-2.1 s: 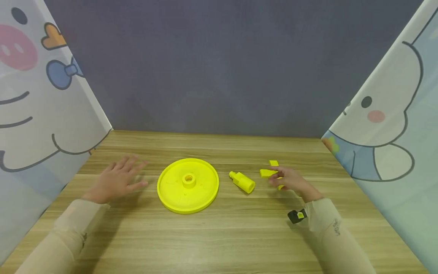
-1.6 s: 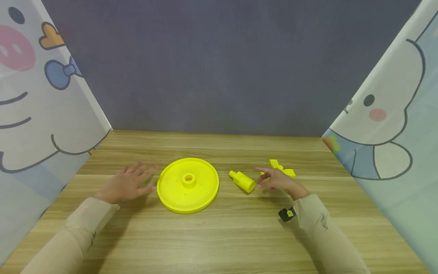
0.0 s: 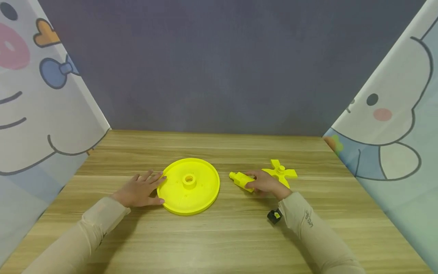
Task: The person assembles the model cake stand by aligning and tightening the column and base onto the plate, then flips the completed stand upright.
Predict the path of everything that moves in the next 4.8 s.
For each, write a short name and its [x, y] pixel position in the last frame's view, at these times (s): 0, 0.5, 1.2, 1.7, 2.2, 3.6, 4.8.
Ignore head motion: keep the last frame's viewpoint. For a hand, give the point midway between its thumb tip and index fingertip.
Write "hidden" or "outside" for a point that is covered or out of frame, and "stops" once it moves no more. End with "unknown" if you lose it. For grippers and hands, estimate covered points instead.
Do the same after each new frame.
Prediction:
yellow cylindrical column: [243, 181] [241, 177] [235, 169] [226, 168] [212, 166] [193, 171] [189, 171]
right hand: [244, 182] [244, 174] [240, 168] [231, 166] [216, 164] [187, 166] [182, 166]

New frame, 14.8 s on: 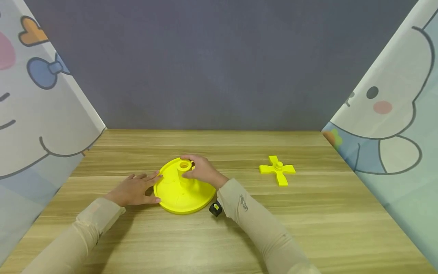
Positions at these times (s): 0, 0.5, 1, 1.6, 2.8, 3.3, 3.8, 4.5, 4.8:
yellow cross-shaped base: [278, 169] [278, 169] [278, 169] [278, 169] [278, 169] [278, 169] [275, 167] [263, 168] [260, 170]
right hand: [177, 168] [179, 169] [178, 169] [178, 169] [281, 168] [288, 180] [284, 182] [276, 179] [272, 179]

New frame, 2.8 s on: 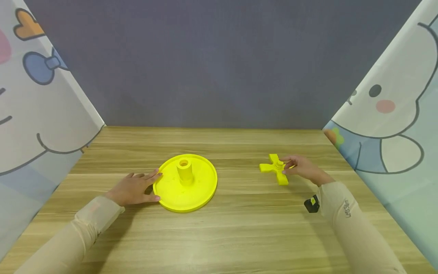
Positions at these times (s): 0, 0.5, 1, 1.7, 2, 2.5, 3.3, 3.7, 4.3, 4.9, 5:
yellow cross-shaped base: [278, 167] [278, 167] [276, 166] [264, 167] [261, 169] [262, 170] [254, 168] [248, 165] [239, 161] [223, 146] [219, 146]
right hand: [282, 167] [289, 179] [284, 180] [276, 177] [272, 177] [273, 177] [268, 171] [265, 166] [253, 161] [238, 151] [234, 150]

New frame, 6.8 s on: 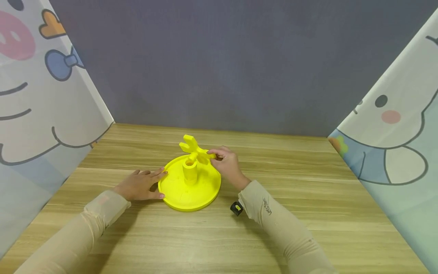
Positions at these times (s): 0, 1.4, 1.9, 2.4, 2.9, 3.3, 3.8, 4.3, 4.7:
yellow cross-shaped base: [196, 151] [189, 154] [189, 154] [189, 155] stops
right hand: [208, 158] [201, 164] [201, 161] [200, 165] [201, 167] [200, 171] [199, 172] [207, 150] [195, 152]

